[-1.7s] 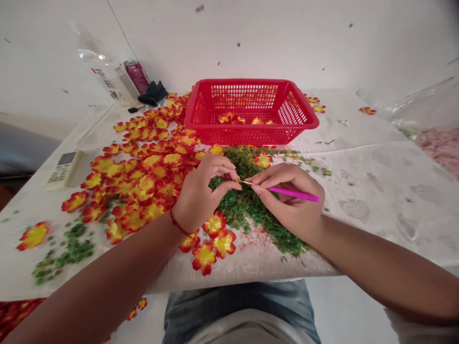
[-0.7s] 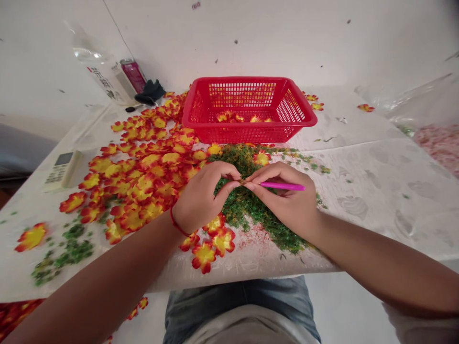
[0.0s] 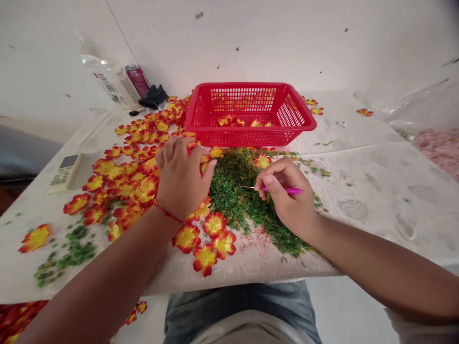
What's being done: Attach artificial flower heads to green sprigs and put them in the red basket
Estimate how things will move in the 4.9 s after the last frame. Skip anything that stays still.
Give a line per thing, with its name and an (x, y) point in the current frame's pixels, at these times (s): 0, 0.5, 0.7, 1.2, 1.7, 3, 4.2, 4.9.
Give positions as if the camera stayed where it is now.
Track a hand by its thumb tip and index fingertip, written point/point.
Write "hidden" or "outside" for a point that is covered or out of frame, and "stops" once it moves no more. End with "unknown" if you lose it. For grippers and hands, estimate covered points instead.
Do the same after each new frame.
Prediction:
pink-handled needle tool: (276, 190) (275, 195) (277, 195) (266, 190) (263, 187) (268, 191) (268, 191) (265, 188)
red and yellow fabric flower head: hidden hidden (206, 148) (236, 172) (241, 176) (258, 194) (258, 192) (256, 190)
red and yellow fabric flower head: hidden hidden hidden hidden hidden hidden (233, 168) (241, 173)
left hand: (213, 162)/(210, 159) (198, 155)/(200, 151) (203, 152)/(206, 149) (233, 174)/(240, 166) (237, 179)/(245, 172) (199, 164)/(204, 151) (232, 169)/(227, 157) (237, 179)/(237, 165)
right hand: (261, 176)/(265, 183) (258, 186)/(259, 194) (259, 195)/(263, 195) (272, 185)/(261, 189) (266, 184)/(258, 184) (272, 177)/(262, 177) (275, 186)/(271, 183) (270, 184)/(267, 179)

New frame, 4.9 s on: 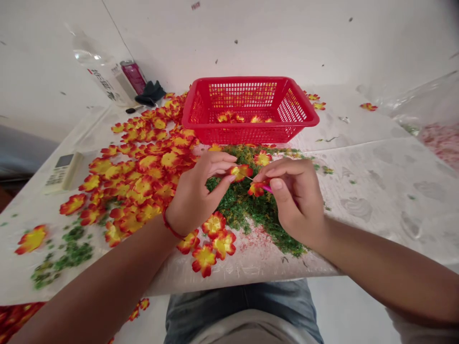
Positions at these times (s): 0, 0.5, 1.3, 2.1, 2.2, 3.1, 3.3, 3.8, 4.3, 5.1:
pink-handled needle tool: (265, 187) (261, 183) (261, 186) (263, 186) (263, 186) (269, 192) (274, 191) (275, 189) (275, 189) (272, 192)
red and yellow fabric flower head: (240, 172) (252, 189) (249, 185) (250, 186) (250, 186) (254, 193) (256, 190) (257, 189) (258, 189) (254, 193)
left hand: (236, 178)/(236, 163) (243, 190)/(250, 181) (222, 174)/(227, 173) (230, 181)/(231, 180) (231, 182)/(233, 180) (245, 184)/(243, 177) (243, 182)/(241, 173) (239, 177)/(243, 170) (238, 177)/(243, 169) (240, 180)/(241, 175)
right hand: (270, 183)/(267, 178) (262, 185)/(257, 166) (271, 176)/(256, 171) (274, 171)/(260, 178) (273, 171)/(259, 178) (281, 182)/(268, 181) (285, 177)/(271, 178) (289, 176)/(273, 178) (290, 175)/(272, 179) (279, 180)/(264, 184)

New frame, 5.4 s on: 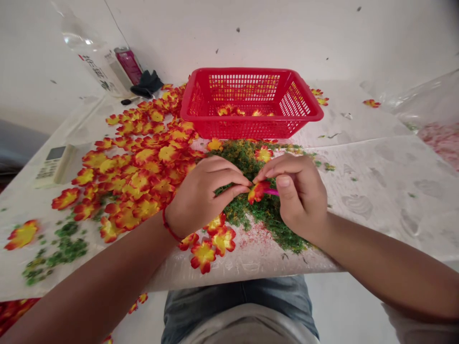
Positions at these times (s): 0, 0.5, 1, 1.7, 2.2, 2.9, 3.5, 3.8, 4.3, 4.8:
pink-handled needle tool: (270, 191) (271, 174) (263, 171) (265, 174) (263, 175) (281, 168) (297, 154) (287, 166) (285, 185) (287, 187)
red and yellow fabric flower head: (257, 192) (247, 173) (243, 171) (246, 175) (245, 175) (236, 136) (227, 100) stops
red and yellow fabric flower head: (255, 191) (245, 173) (242, 171) (245, 174) (244, 175) (235, 136) (227, 100) stops
left hand: (249, 187)/(249, 189) (234, 170)/(235, 176) (232, 169)/(233, 175) (234, 173)/(238, 178) (237, 174)/(239, 175) (219, 96)/(214, 59) (218, 160)/(221, 160) (219, 157)/(220, 162) (242, 172)/(240, 174) (236, 173)/(242, 170)
right hand: (278, 179)/(267, 180) (253, 174)/(262, 178) (249, 174)/(251, 175) (250, 175)/(254, 181) (249, 177)/(252, 179) (272, 169)/(274, 170) (282, 154)/(284, 158) (266, 170)/(269, 167) (263, 171)/(269, 170) (264, 174)/(270, 175)

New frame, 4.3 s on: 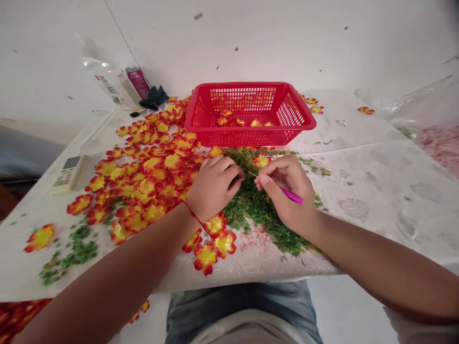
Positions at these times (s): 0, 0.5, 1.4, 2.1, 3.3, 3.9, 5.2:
small green sprig: hidden (242, 175) (251, 188) hidden hidden hidden hidden
left hand: (242, 178)/(240, 179) (236, 179)/(241, 176) (246, 186)/(247, 184) (220, 169)/(224, 165) (231, 167)/(234, 168) (236, 172)/(237, 174) (194, 159)/(199, 155)
right hand: (260, 177)/(266, 176) (261, 180)/(266, 181) (264, 182)/(258, 182) (266, 179)/(267, 182) (263, 183)/(267, 184) (261, 185)/(263, 184) (289, 167)/(275, 177)

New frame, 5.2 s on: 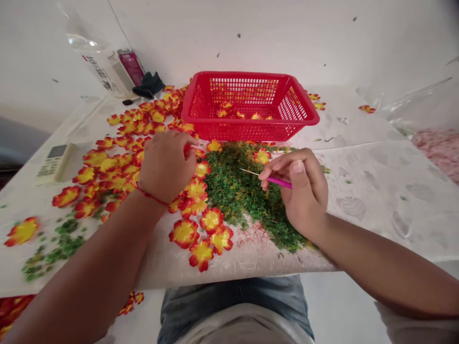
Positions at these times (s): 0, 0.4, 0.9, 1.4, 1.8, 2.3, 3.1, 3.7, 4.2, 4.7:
pink-handled needle tool: (273, 181) (274, 182) (269, 186) (267, 187) (267, 190) (265, 184) (268, 188) stops
red and yellow fabric flower head: hidden hidden (226, 170) (235, 170) (247, 183) (252, 185) (255, 187) stops
red and yellow fabric flower head: hidden hidden hidden hidden hidden hidden (230, 167) (236, 177) (239, 174) (253, 187)
red and yellow fabric flower head: hidden hidden hidden hidden hidden hidden (228, 177) (237, 195) stops
left hand: (191, 151)/(195, 148) (212, 169)/(208, 168) (229, 166)/(228, 165) (234, 162)/(234, 161) (246, 183)/(242, 172) (228, 167)/(231, 165) (234, 162)/(221, 156) (234, 167)/(230, 161) (236, 173)/(227, 161) (251, 186)/(244, 180)
right hand: (292, 163)/(277, 173) (289, 169)/(275, 176) (286, 181)/(270, 183) (276, 181)/(267, 179) (276, 182)/(265, 184) (272, 171)/(255, 172) (273, 179)/(261, 177) (273, 180)/(261, 177) (275, 179)/(262, 177) (275, 176)/(257, 170)

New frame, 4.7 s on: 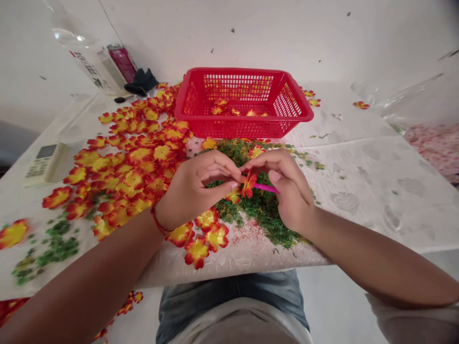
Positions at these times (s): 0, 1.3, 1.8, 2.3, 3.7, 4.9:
pink-handled needle tool: (263, 187) (276, 171) (280, 172) (273, 174) (262, 178) (271, 172)
red and yellow fabric flower head: (250, 184) (261, 170) (263, 173) (258, 172) (250, 177) (263, 172)
red and yellow fabric flower head: (247, 184) (259, 169) (261, 172) (257, 171) (248, 177) (261, 171)
red and yellow fabric flower head: (233, 195) (231, 197) hidden hidden outside hidden
left hand: (244, 184)/(238, 178) (231, 194)/(237, 196) unknown
right hand: (268, 173)/(250, 167) (288, 155)/(277, 157) (294, 158)/(283, 159) (286, 158)/(275, 159) (263, 160)/(256, 159) (278, 149)/(272, 156)

